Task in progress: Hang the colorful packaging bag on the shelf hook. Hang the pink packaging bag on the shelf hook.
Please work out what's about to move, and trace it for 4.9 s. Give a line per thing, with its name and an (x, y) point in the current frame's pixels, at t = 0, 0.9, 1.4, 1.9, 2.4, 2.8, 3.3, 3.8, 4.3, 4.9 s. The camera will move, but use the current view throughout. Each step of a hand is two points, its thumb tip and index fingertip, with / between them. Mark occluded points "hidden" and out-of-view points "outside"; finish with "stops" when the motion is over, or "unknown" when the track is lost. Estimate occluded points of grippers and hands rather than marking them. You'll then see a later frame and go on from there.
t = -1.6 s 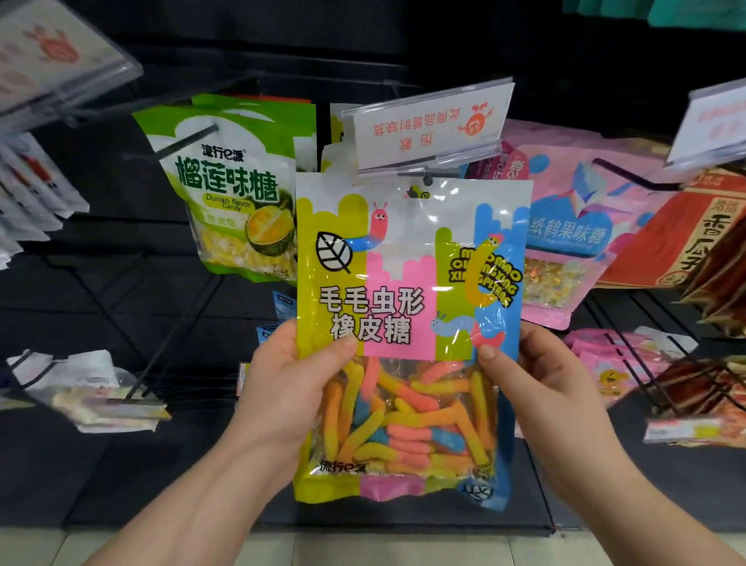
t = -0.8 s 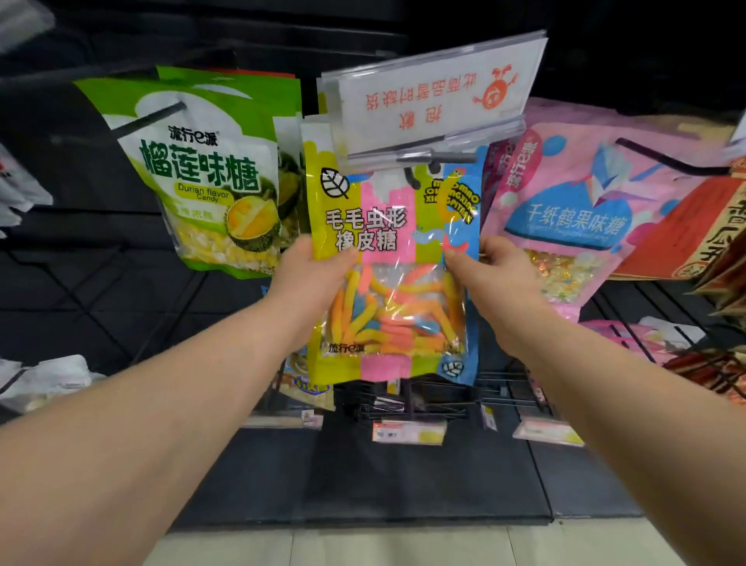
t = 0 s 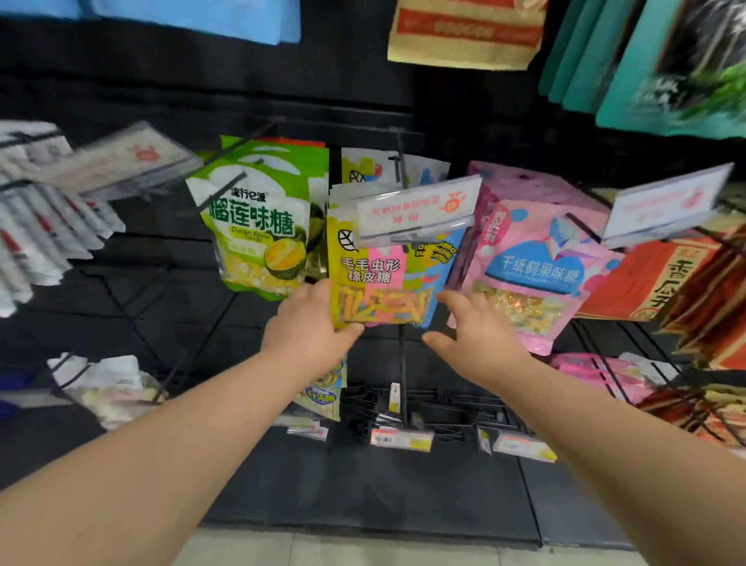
left hand: (361, 321)/(330, 283) outside/(13, 476) unknown
right hand: (422, 328)/(435, 288) (219, 524)/(220, 402) unknown

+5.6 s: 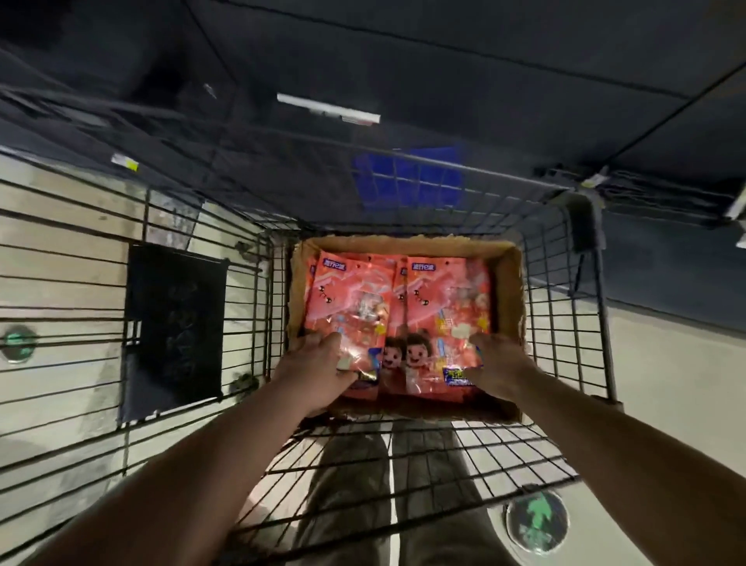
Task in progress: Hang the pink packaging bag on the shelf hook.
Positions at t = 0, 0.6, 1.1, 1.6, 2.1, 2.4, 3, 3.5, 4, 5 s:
pink strawberry candy bag: (446, 324) (446, 324) (439, 327) (442, 335) (466, 339) (507, 370) outside hidden hidden hidden
pink strawberry candy bag: (350, 321) (347, 322) (349, 331) (361, 331) (332, 327) (336, 335) (537, 383) outside outside outside
left hand: (357, 371)/(338, 327) (350, 330)/(328, 310) (334, 332)/(316, 314) (351, 338)/(349, 333) (320, 322)/(313, 322) (312, 321)/(306, 323) (502, 354)/(498, 335) outside outside outside
right hand: (461, 372)/(471, 336) (453, 344)/(471, 329) (453, 331)/(486, 324) (449, 340)/(454, 334) (484, 340)/(484, 341) (531, 368)/(531, 366) outside outside unknown

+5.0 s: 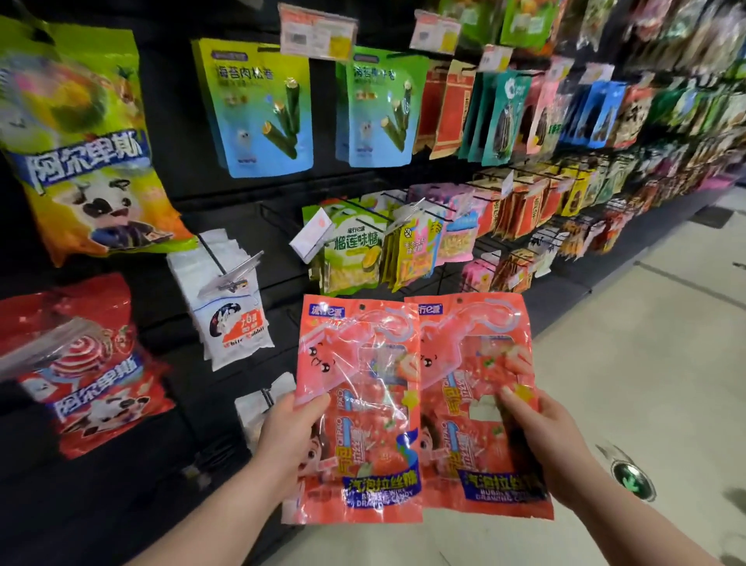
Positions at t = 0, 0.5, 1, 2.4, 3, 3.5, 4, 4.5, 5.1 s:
pink strawberry candy bag: (478, 403) (396, 335) (361, 310) (311, 275) (330, 247) stops
pink strawberry candy bag: (358, 408) (309, 377) (313, 360) (311, 341) (346, 315) (341, 315) (321, 299) (301, 283) (297, 270)
left hand: (328, 395)/(335, 399) (281, 375)/(285, 372) (290, 368)/(291, 358) (293, 347)/(291, 340) (330, 327)/(330, 319) (324, 324)/(324, 317) (301, 300)/(301, 302) (285, 293)/(279, 291) (319, 316)/(292, 287)
right hand: (497, 387)/(489, 393) (412, 329)/(407, 334) (369, 309)/(367, 311) (321, 284)/(322, 288) (366, 315)/(366, 309) (365, 309)/(360, 303) (339, 285)/(339, 287) (325, 280)/(324, 283) (337, 307)/(323, 284)

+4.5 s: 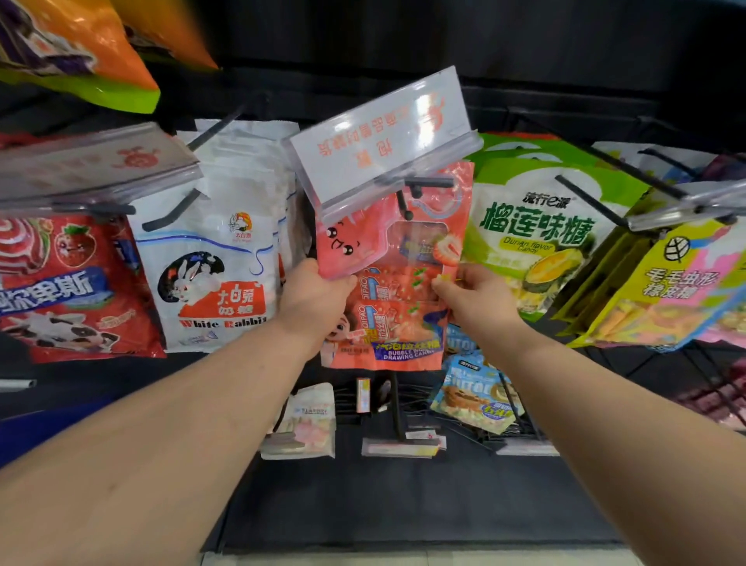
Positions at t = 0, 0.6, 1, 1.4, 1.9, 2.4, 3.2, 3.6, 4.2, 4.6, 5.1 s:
pink strawberry candy bag: (390, 266) (388, 239) stops
left hand: (352, 272)/(344, 264) (374, 351)/(355, 268) (215, 451)/(187, 325) outside unknown
right hand: (437, 278)/(433, 282) (420, 349)/(420, 286) (321, 418)/(316, 319) outside unknown

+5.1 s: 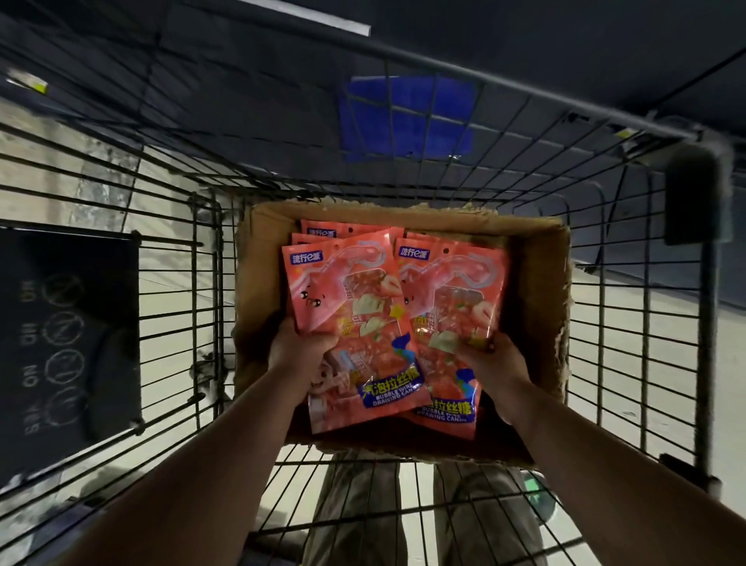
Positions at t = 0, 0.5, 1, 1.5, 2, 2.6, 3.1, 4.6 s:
pink strawberry candy bag: (449, 333) (450, 352) (535, 377) outside hidden hidden hidden hidden
pink strawberry candy bag: (353, 329) (335, 347) (319, 356) (455, 337) hidden hidden hidden hidden
left hand: (340, 334)/(318, 322) (323, 356)/(318, 344) (300, 354)/(287, 334) (417, 354)/(395, 308) unknown
right hand: (448, 342)/(462, 336) (465, 355)/(468, 356) (567, 359)/(567, 369) outside unknown

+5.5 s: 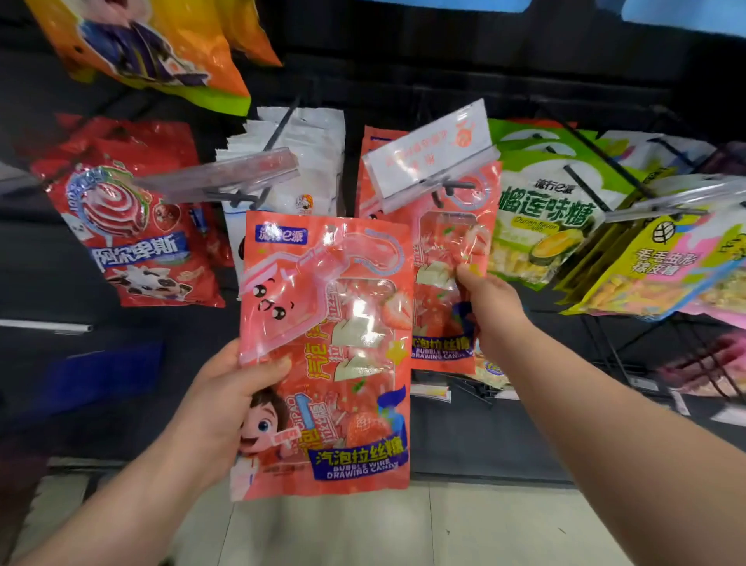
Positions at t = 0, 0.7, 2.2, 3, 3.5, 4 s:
pink strawberry candy bag: (434, 263) (424, 196) (424, 196) (424, 196) hidden hidden
pink strawberry candy bag: (326, 354) (406, 357) (420, 275) (416, 225) stops
left hand: (290, 365)/(292, 346) (371, 381)/(374, 356) (396, 271)/(382, 264) (395, 311)/(373, 251) (244, 417)/(211, 319) outside
right hand: (457, 266)/(453, 280) (465, 400)/(470, 395) (464, 289)/(464, 292) (442, 321)/(447, 275) (346, 397)/(340, 315) outside

